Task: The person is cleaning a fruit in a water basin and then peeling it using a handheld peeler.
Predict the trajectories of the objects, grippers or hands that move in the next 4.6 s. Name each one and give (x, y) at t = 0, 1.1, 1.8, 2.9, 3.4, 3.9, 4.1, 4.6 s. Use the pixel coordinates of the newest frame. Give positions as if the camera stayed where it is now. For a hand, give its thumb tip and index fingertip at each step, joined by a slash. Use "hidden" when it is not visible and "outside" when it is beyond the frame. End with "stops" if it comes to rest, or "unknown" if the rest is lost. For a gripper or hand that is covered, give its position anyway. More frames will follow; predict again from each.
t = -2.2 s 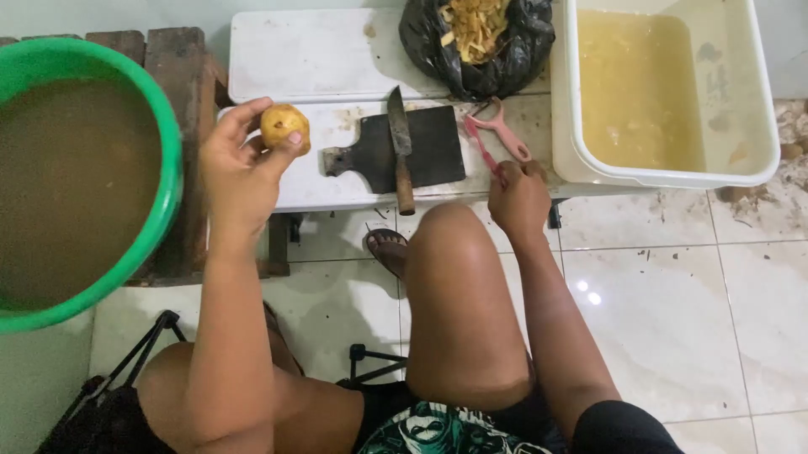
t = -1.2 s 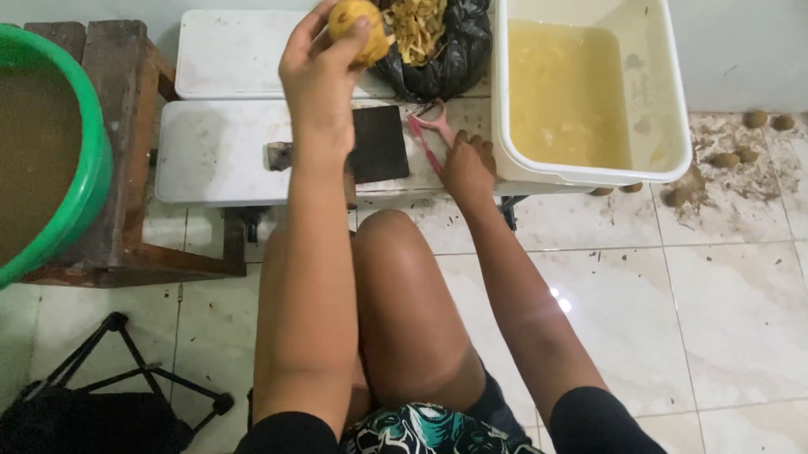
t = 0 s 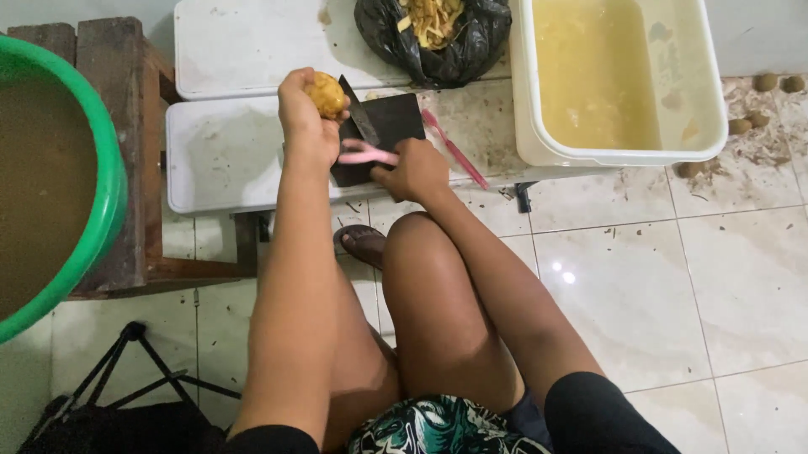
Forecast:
yellow potato: (324, 96) (344, 108) (354, 98) (353, 100) (368, 99) (360, 89) (362, 90) (374, 92)
pink Y-shaped peeler: (369, 154) (383, 112) (379, 123) (377, 118) (381, 114) (378, 113) (380, 115) (383, 103)
knife with wooden handle: (369, 131) (404, 151) stops
left hand: (312, 74)/(318, 79) (326, 84)/(352, 94) (325, 86)/(371, 95) (322, 92)/(370, 105) (334, 93)/(380, 107) (315, 76)/(372, 84) (317, 79)/(373, 89) (336, 83)/(366, 87)
right hand: (379, 172)/(400, 175) (392, 133)/(393, 115) (391, 149)/(383, 126) (385, 139)/(378, 125) (387, 134)/(378, 114) (386, 137)/(382, 116) (386, 139)/(383, 124) (386, 121)/(383, 109)

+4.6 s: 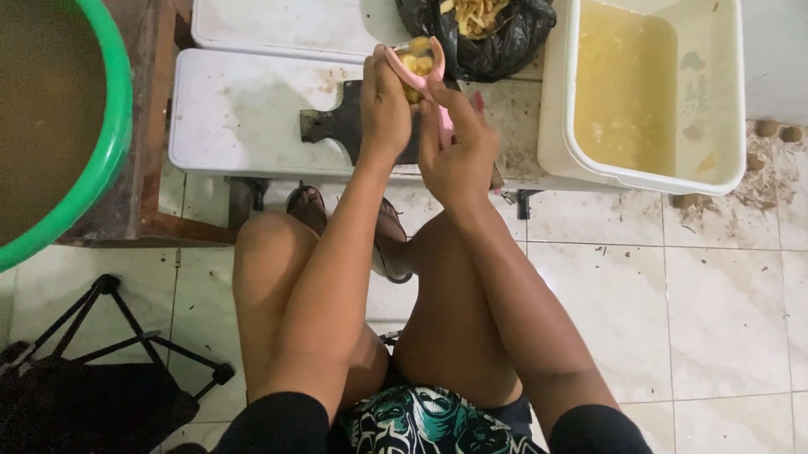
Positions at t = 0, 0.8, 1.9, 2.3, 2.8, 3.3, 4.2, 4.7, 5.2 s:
yellow potato: (414, 72) (396, 61) (370, 65) (373, 59) (379, 64) (382, 56) (377, 49) (394, 62) (381, 60)
pink Y-shaped peeler: (427, 84) (448, 61) (408, 85) (404, 89) (405, 91) (406, 84) (398, 75) (407, 69) (405, 71)
left hand: (377, 55)/(405, 65) (363, 36)/(403, 75) (344, 44)/(385, 70) (345, 41)/(385, 69) (360, 41)/(379, 84) (344, 47)/(375, 53) (340, 37)/(393, 55) (368, 45)/(388, 61) (347, 38)/(379, 53)
right hand: (428, 105)/(427, 91) (424, 82)/(453, 50) (418, 105)/(411, 78) (412, 108)/(403, 84) (413, 105)/(406, 88) (409, 101)/(409, 81) (397, 92)/(396, 71) (411, 84)/(410, 61) (410, 86)/(407, 64)

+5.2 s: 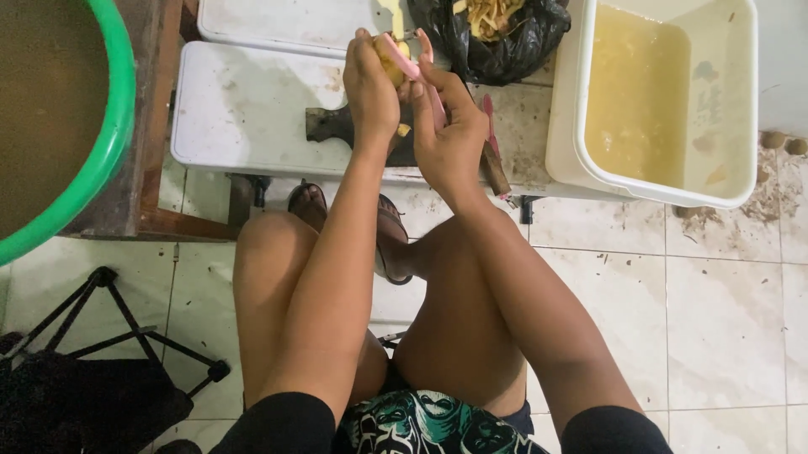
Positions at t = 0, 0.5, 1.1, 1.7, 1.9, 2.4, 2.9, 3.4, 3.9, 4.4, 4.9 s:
yellow potato: (393, 61) (388, 72) (386, 47) (386, 39) (383, 45) (387, 48) (388, 45) (400, 38) (397, 44) (413, 73) (401, 68)
pink Y-shaped peeler: (418, 73) (433, 71) (416, 86) (412, 83) (405, 88) (409, 87) (411, 81) (421, 75) (417, 78) (434, 59) (445, 67)
left hand: (358, 37)/(391, 53) (364, 49)/(398, 81) (352, 34)/(406, 45) (359, 12)/(412, 43) (357, 24)/(399, 40) (347, 32)/(390, 57) (350, 38)/(385, 17) (368, 23)/(405, 38) (408, 56)/(369, 26) (392, 48)/(400, 77) (375, 40)/(401, 71)
right hand: (422, 88)/(420, 66) (446, 90)/(435, 78) (419, 109)/(421, 84) (416, 107)/(416, 80) (413, 112)/(410, 86) (416, 111)/(411, 88) (412, 102)/(410, 77) (419, 95)/(417, 70) (415, 96)/(413, 81) (442, 78)/(432, 79) (458, 84)/(440, 79)

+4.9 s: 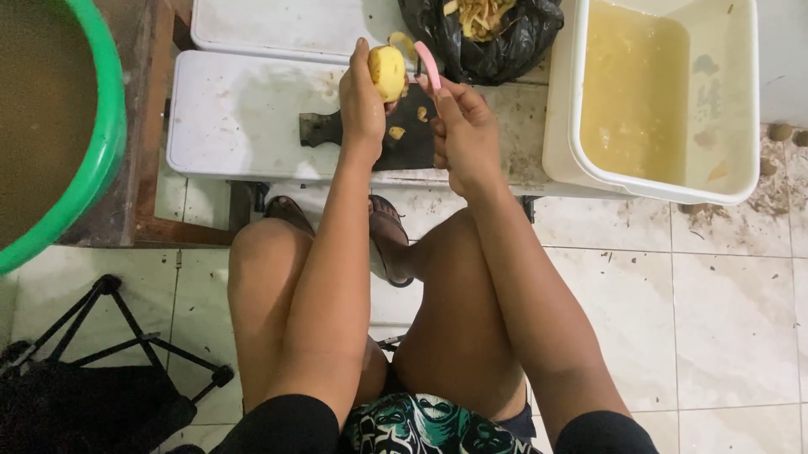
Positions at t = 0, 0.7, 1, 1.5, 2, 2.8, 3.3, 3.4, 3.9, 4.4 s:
yellow potato: (386, 73) (394, 85) (398, 93) (368, 79) (371, 60) (380, 60) (397, 68) (390, 67) (377, 63) (376, 62)
pink Y-shaped peeler: (431, 71) (407, 86) (409, 83) (425, 72) (402, 104) (400, 91) (414, 86) (409, 85) (395, 84) (404, 82)
left hand: (359, 46)/(387, 76) (370, 54)/(372, 74) (380, 62)/(382, 77) (348, 49)/(381, 74) (337, 41)/(394, 72) (341, 44)/(393, 62) (363, 57)/(389, 46) (349, 57)/(393, 40) (336, 56)/(367, 75) (338, 46)/(373, 51)
right hand: (443, 87)/(425, 83) (424, 106)/(414, 81) (423, 105)/(408, 98) (441, 93)/(428, 81) (409, 122)/(404, 100) (408, 114)/(400, 89) (418, 105)/(414, 86) (410, 103)/(408, 81) (395, 102)/(393, 89) (405, 99)/(401, 79)

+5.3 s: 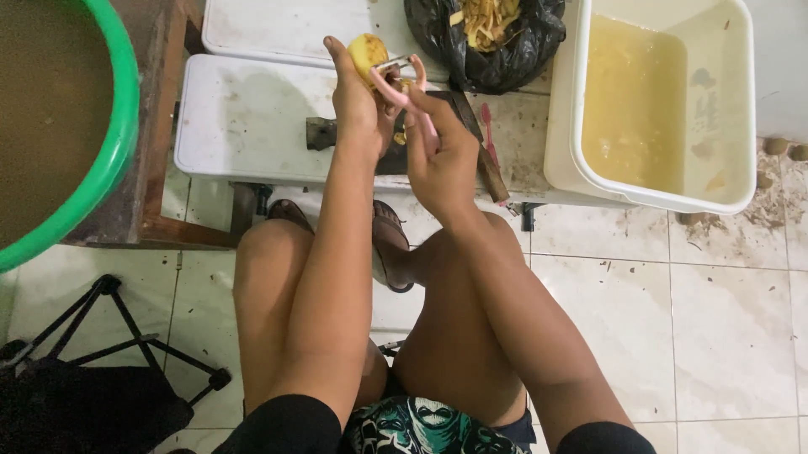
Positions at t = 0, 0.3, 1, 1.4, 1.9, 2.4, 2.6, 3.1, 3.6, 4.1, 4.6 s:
yellow potato: (369, 57) (374, 52) (380, 54) (392, 51) (397, 51) (399, 59) (374, 57) (383, 59) (379, 61) (397, 77) (383, 68)
pink Y-shaped peeler: (408, 98) (401, 99) (402, 95) (414, 89) (415, 82) (421, 76) (403, 89) (399, 87) (398, 86) (414, 68) (422, 91)
left hand: (329, 40)/(390, 55) (337, 39)/(395, 45) (347, 43)/(383, 43) (364, 39)/(386, 69) (369, 43)/(388, 65) (367, 50)/(390, 40) (326, 47)/(386, 61) (348, 41)/(373, 44) (339, 37)/(369, 55) (377, 40)/(381, 51) (367, 34)/(393, 57)
right hand: (414, 119)/(412, 94) (409, 120)/(402, 97) (408, 117)/(402, 91) (415, 108)/(413, 89) (415, 102)/(413, 87) (426, 99)/(426, 75) (403, 108)/(404, 86) (401, 106)/(400, 82) (399, 107)/(395, 90) (429, 93)/(416, 82) (435, 105)/(429, 113)

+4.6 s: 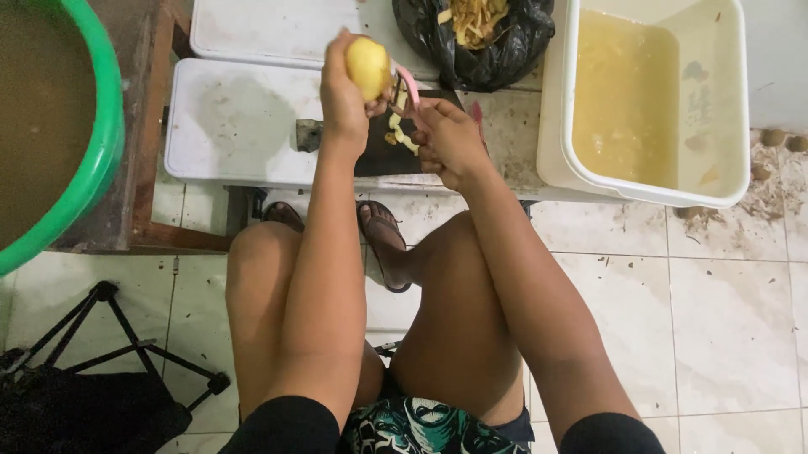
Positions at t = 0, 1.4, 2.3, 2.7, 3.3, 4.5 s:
yellow potato: (367, 68) (360, 55) (360, 57) (360, 45) (377, 56) (360, 73)
pink Y-shaped peeler: (409, 91) (379, 97) (383, 93) (386, 90) (387, 81) (410, 71)
left hand: (349, 34)/(377, 57) (330, 39)/(367, 44) (332, 38)/(353, 45) (326, 27)/(356, 7) (341, 44)/(367, 58) (335, 43)/(381, 56)
right hand: (423, 104)/(416, 112) (381, 118)/(380, 103) (389, 112)/(383, 100) (388, 110)/(383, 93) (387, 100)/(386, 80) (423, 90)/(411, 88)

